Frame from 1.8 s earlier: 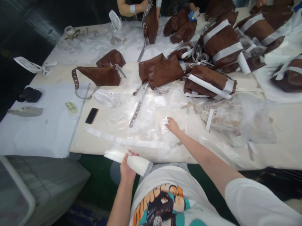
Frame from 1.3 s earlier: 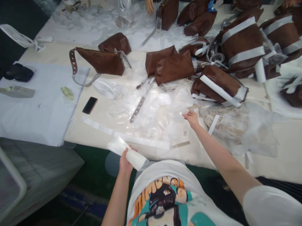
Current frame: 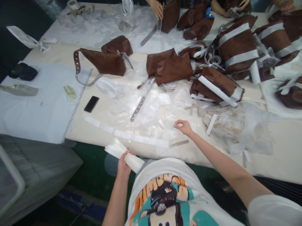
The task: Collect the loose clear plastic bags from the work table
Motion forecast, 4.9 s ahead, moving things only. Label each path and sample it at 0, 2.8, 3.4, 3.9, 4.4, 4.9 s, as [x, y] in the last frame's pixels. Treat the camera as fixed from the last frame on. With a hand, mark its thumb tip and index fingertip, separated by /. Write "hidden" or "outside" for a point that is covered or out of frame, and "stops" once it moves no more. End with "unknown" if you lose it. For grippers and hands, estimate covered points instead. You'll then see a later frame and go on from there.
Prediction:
stack of clear plastic bags: [125, 156] [140, 173] [66, 138] [100, 139] [111, 116] [95, 130]
left hand: [129, 151]/[128, 149] [143, 154]/[141, 150] [76, 134]/[75, 133] [106, 134]/[103, 135] [114, 117]/[112, 118] [102, 128]/[98, 129]
right hand: [173, 125]/[175, 126] [157, 204]/[147, 179] [150, 145]/[154, 145] [163, 144]/[163, 145] [163, 149]/[163, 150] [165, 136]/[163, 133]

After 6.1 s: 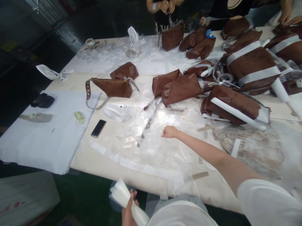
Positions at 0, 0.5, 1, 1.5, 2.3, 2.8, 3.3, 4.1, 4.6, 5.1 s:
stack of clear plastic bags: [129, 202] [128, 203] [135, 194] [132, 197] [133, 207] [130, 209] [141, 200] [140, 199] [136, 203] [136, 210]
left hand: [135, 195]/[131, 192] [134, 196]/[131, 193] [141, 187]/[138, 185] [138, 191]/[136, 188] [140, 200]/[138, 196] [134, 200]/[134, 197] [140, 198]/[141, 189] [142, 199]/[143, 188] [139, 200]/[140, 190] [138, 206]/[137, 195]
right hand: [162, 137]/[164, 136] [196, 124]/[191, 123] [153, 156]/[145, 147] [204, 132]/[201, 125] [208, 124]/[210, 121] unknown

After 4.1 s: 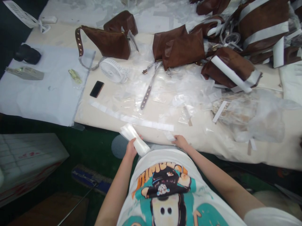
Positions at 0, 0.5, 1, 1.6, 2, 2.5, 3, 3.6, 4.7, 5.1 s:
stack of clear plastic bags: [135, 140] [132, 141] [132, 145] [139, 128] [159, 126] [167, 122] [152, 115] [128, 103] [100, 77] [100, 76]
left hand: [136, 139]/[137, 134] [134, 139]/[135, 134] [133, 142]/[132, 137] [138, 125]/[141, 120] [126, 123]/[126, 123] [100, 75]/[93, 75] [108, 73]/[107, 73] [93, 93]/[87, 89] [94, 74]/[93, 74] [108, 80]/[108, 79]
right hand: [173, 143]/[174, 141] [186, 121]/[186, 119] unknown

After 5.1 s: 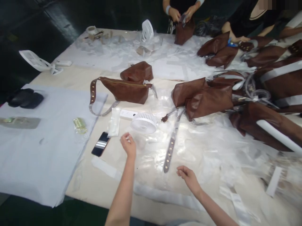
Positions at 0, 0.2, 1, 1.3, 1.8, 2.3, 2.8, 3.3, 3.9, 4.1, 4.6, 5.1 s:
clear plastic bag: hidden [165, 147] [190, 166] [199, 176] [180, 174] [174, 177] [183, 175] outside outside outside [119, 164] [102, 119]
left hand: [130, 135]/[129, 132] [162, 151]/[161, 145] [181, 167]/[187, 162] [191, 178]/[196, 178] [186, 178]/[181, 174] [181, 187]/[180, 181] [189, 181]/[189, 182] [205, 212]/[214, 215] outside outside [113, 161]/[112, 157] [103, 114]/[106, 114]
right hand: [178, 169]/[177, 169] [173, 149]/[170, 144] [202, 168]/[196, 160] [212, 186]/[207, 175] [212, 185]/[211, 181] [220, 184]/[220, 180] [245, 190]/[248, 184] outside/[221, 214] outside outside unknown

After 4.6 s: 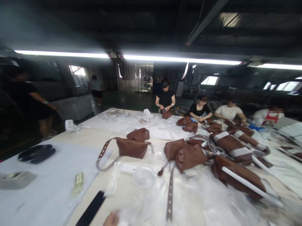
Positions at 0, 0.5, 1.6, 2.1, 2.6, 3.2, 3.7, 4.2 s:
clear plastic bag: [124, 220] [117, 168] hidden hidden hidden hidden hidden hidden
clear plastic bag: hidden hidden hidden [160, 212] [168, 207] [152, 208] [143, 220] [122, 194]
left hand: [119, 215]/[118, 210] [120, 162]/[120, 164] [130, 216]/[128, 207] outside outside [152, 214]/[151, 207] [144, 219]/[146, 217] [122, 194]/[123, 193]

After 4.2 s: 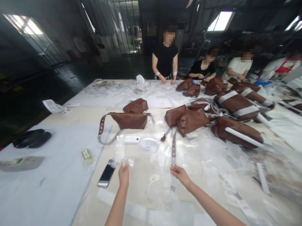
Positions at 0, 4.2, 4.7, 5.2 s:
brown leather bag with buckle: [175, 116] [175, 102] [175, 100] [173, 105]
right hand: [169, 172]/[170, 171] [177, 98]/[180, 99] [172, 100]/[172, 100] [202, 195]/[200, 193]

